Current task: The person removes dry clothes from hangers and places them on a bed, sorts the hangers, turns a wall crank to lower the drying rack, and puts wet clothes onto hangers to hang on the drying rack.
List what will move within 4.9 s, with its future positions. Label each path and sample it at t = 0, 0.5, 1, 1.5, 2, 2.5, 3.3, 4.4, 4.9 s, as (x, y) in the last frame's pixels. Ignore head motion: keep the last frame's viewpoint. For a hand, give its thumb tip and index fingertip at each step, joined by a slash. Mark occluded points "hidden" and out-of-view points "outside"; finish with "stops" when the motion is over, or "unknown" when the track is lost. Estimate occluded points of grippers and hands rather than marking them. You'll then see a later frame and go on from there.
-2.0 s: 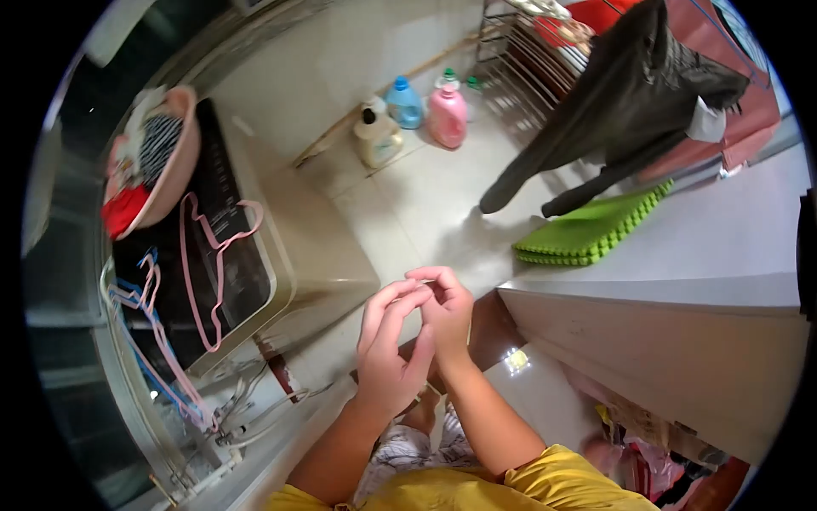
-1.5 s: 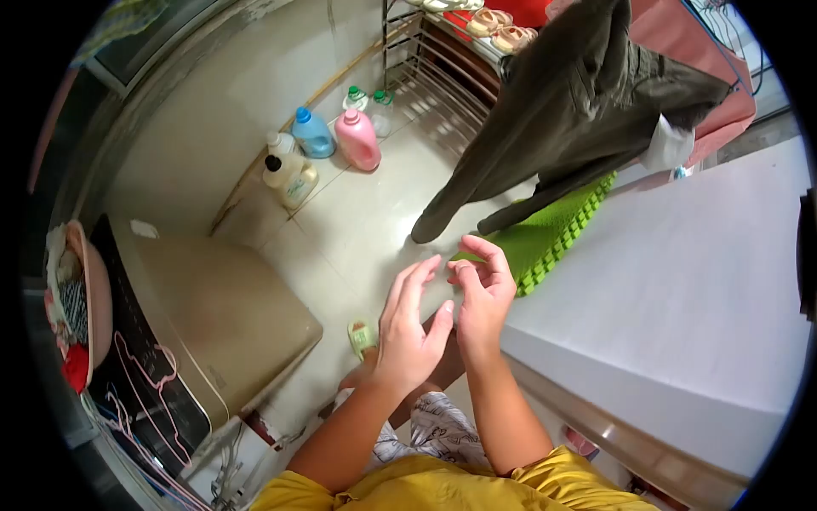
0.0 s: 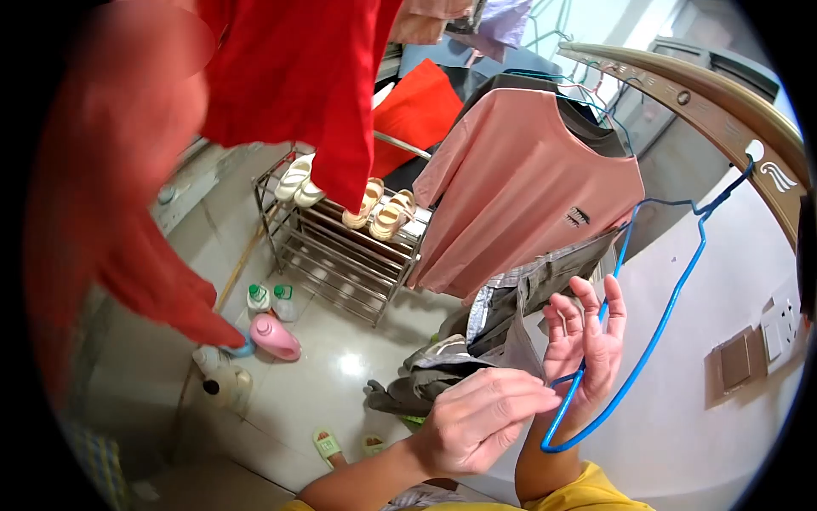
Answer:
olive green T-shirt: (562, 105) (562, 105) (562, 105) (562, 105) (562, 105) (562, 105) (562, 105) (562, 105) (535, 65)
dark olive trousers: (492, 339) (492, 339) (492, 339) (538, 337) (522, 341) stops
pink T-shirt: (523, 192) (523, 192) (523, 192) (523, 192) (543, 253) (506, 220) (455, 206) (443, 233) (490, 199)
blue hanger: (600, 112) (600, 112) (600, 112) (600, 112) (632, 134) (594, 149) (587, 138) (593, 181) (604, 139)
left hand: (529, 412)/(548, 397) (586, 405)/(602, 323) (614, 416)/(662, 345) (499, 131)/(490, 97) (551, 247)/(556, 252) (551, 215)/(565, 215) (493, 152)/(503, 156) (486, 183)/(492, 187) (506, 92)/(508, 91)
right hand: (593, 321)/(606, 278) (607, 299)/(619, 269) (511, 417)/(521, 399) (524, 337)/(538, 328) (501, 236)/(541, 229) (503, 220)/(504, 219) (537, 174)/(542, 183) (484, 224)/(491, 226) (540, 88)/(573, 107)

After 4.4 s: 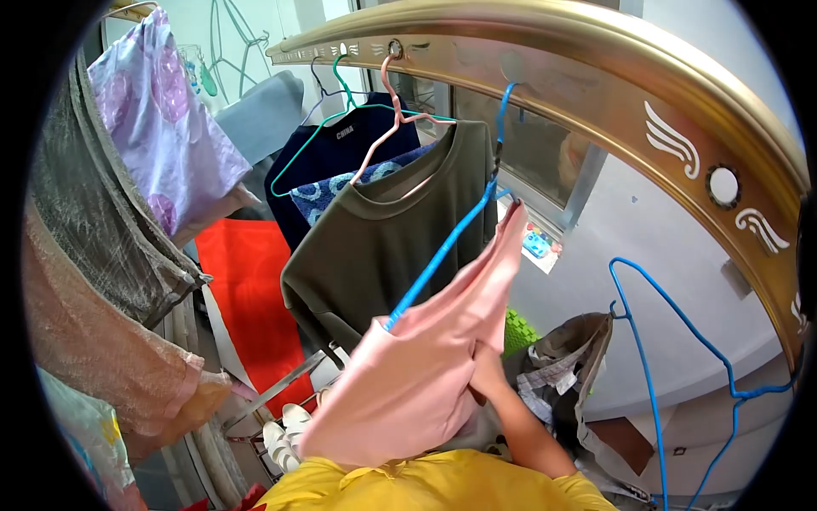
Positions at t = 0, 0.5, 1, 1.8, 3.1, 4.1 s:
olive green T-shirt: (377, 243) (407, 257) (437, 216) (360, 272) (446, 303) (418, 274)
pink hanger: (397, 121) (422, 129) (436, 117) (390, 136) (435, 138) (434, 136)
pink T-shirt: (421, 364) (446, 338) (487, 244) stops
blue hanger: (489, 192) (495, 182) (432, 140) stops
blue ring-patterned towel: (334, 192) (334, 192) (334, 192) (334, 192) (334, 192) (354, 206)
left hand: (448, 358)/(450, 345) (349, 269)/(349, 262) (425, 272)/(412, 269) (390, 287)/(386, 268) (347, 272)/(352, 261) (391, 252)/(384, 237)
right hand: (466, 355)/(468, 345) (433, 280)/(469, 219) (411, 319)/(396, 267) (383, 230)/(383, 220) (419, 274)/(418, 270) (392, 231)/(384, 230)

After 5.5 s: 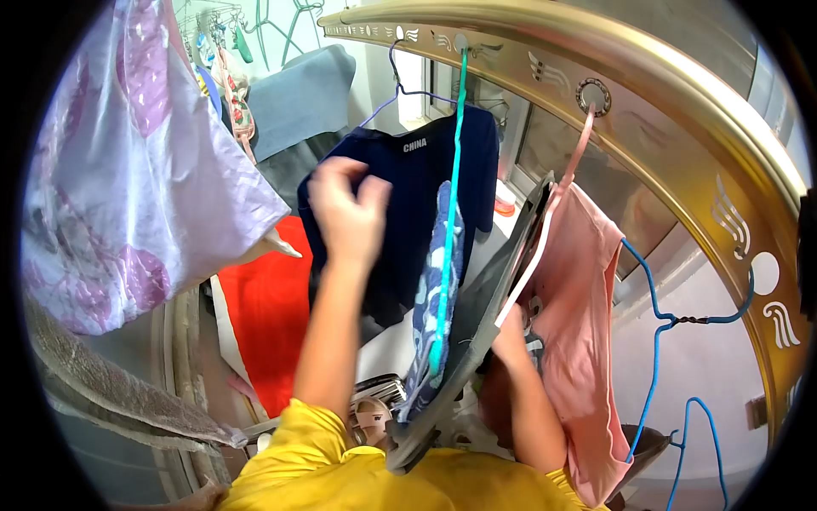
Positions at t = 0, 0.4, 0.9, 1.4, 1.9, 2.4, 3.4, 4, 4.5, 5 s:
olive green T-shirt: (475, 332) (484, 323) (484, 323) (438, 360) (456, 388) (497, 325) (547, 446) outside hidden hidden
navy blue T-shirt: (402, 211) (391, 219) (411, 206) (405, 230) (399, 225) (389, 271) (521, 463) outside hidden outside
pink hanger: (559, 192) (552, 195) (552, 195) (539, 180) (539, 175) (558, 280) outside hidden hidden hidden
purple hanger: (400, 92) (410, 91) (417, 94) (409, 92) (403, 90) (327, 133) outside hidden hidden hidden
left hand: (390, 186)/(370, 175) (358, 193)/(353, 203) (364, 206)/(354, 174) (414, 156)/(413, 136) (399, 147)/(404, 129) (421, 288)/(389, 257) (519, 489)/(529, 468) outside outside outside
right hand: (483, 301)/(478, 301) (548, 289)/(526, 300) (561, 295)/(544, 291) (472, 261)/(501, 212) (480, 306)/(497, 253) (521, 365)/(536, 349) outside unknown

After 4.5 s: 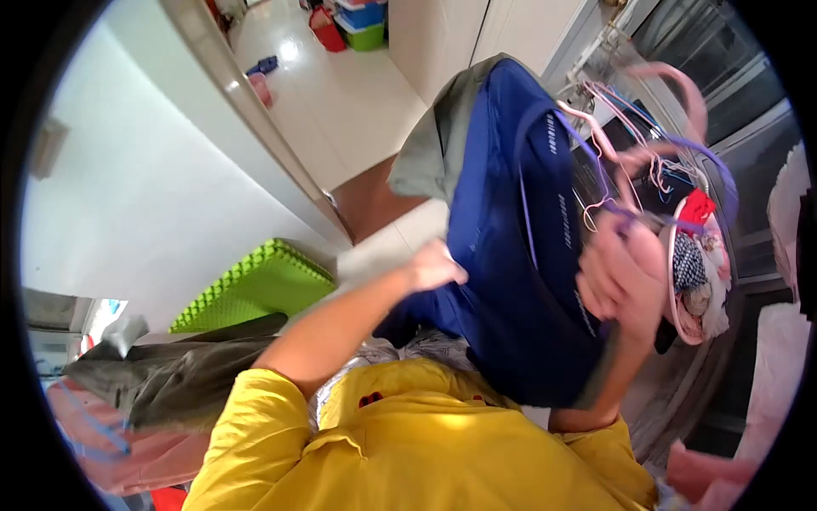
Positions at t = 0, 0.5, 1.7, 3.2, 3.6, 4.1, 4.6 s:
olive green T-shirt: (434, 141) (550, 223) outside outside (170, 2) (169, 15) (163, 5)
navy blue T-shirt: (511, 243) (440, 165) (305, 9) (186, 7) (162, 27) (165, 44) (173, 43)
pink hanger: (613, 156) (498, 28) outside outside outside (161, 18) outside
purple hanger: (606, 198) (505, 48) outside outside outside (160, 19) outside
left hand: (455, 276)/(466, 252) (412, 224)/(410, 208) outside (176, 2)/(176, 6) outside/(164, 4) (161, 11)/(159, 12) (151, 11)/(152, 15)
right hand: (605, 227)/(597, 235) (513, 67)/(498, 72) outside outside (156, 3)/(154, 5) (157, 20)/(157, 21) (149, 5)/(148, 6)

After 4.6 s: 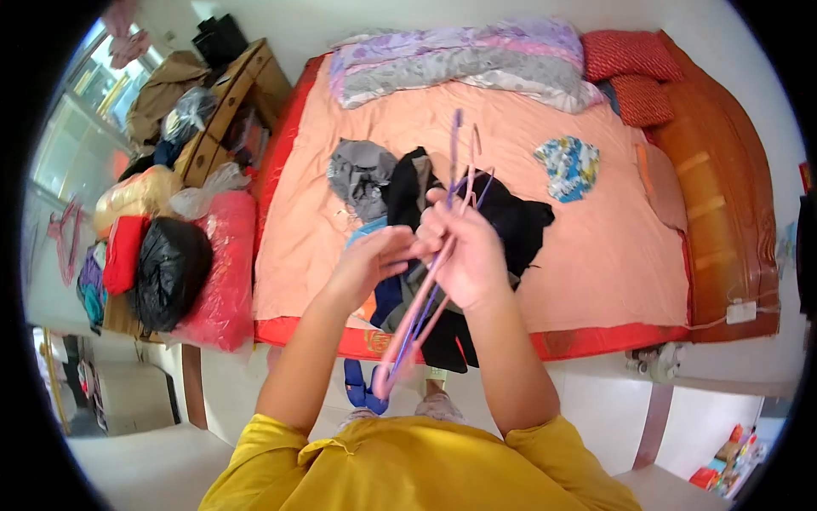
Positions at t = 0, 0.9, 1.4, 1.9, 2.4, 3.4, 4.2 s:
pink hanger: (453, 230) (125, 443) (103, 421) (86, 408) (83, 404) (89, 406) hidden
purple hanger: (444, 243) (128, 448) (104, 424) (86, 409) (84, 402) (91, 408) hidden
left hand: (390, 232)/(405, 232) (149, 464)/(152, 462) (121, 436)/(123, 435) (99, 416)/(101, 415) (91, 404)/(92, 405) (94, 403)/(93, 404) (90, 328)/(90, 327)
right hand: (440, 205)/(431, 199) (140, 454)/(140, 451) (109, 427)/(111, 428) (95, 415)/(95, 412) (88, 403)/(88, 402) (95, 400)/(95, 400) (89, 323)/(89, 324)

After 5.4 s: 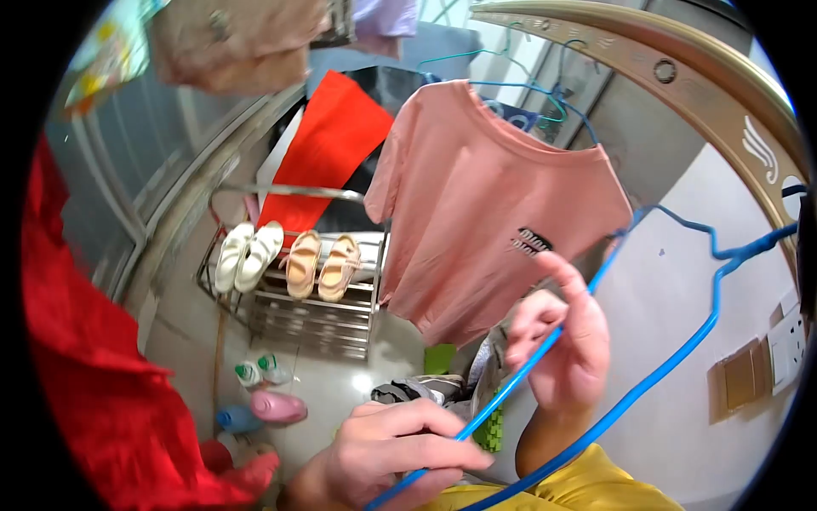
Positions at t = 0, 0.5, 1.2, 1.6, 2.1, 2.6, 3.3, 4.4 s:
blue clip hanger: (651, 313) (678, 247) (634, 218) (688, 156) (635, 194) (565, 101) (511, 85) (557, 41)
dark olive trousers: (466, 383) (466, 364) (388, 343) (471, 341) (496, 312) (458, 250) hidden hidden
pink T-shirt: (479, 211) (479, 211) (479, 211) (479, 211) (531, 247) (577, 221) (489, 194) (501, 174)
blue hanger: (551, 97) (551, 97) (551, 97) (551, 97) (606, 147) (556, 104) (520, 81) (558, 39)
green hanger: (498, 66) (498, 66) (498, 66) (498, 66) (498, 66) (498, 66) (498, 66) (530, 39)
blue ring-patterned towel: (513, 115) (513, 115) (513, 115) (513, 115) (513, 115) (513, 115) (513, 115) (508, 72)
left hand: (479, 469)/(481, 458) (433, 420)/(434, 414) (325, 212)/(346, 253) (351, 230)/(400, 177) (567, 128)/(564, 112) (508, 96)/(500, 102) (460, 133)/(466, 125) (501, 52)/(498, 59)
right hand: (600, 295)/(552, 266) (711, 236)/(664, 199) (452, 105)/(424, 100) (525, 138)/(493, 142) (550, 172)/(530, 161) (514, 114)/(520, 91) (488, 101)/(490, 87) (541, 50)/(542, 42)

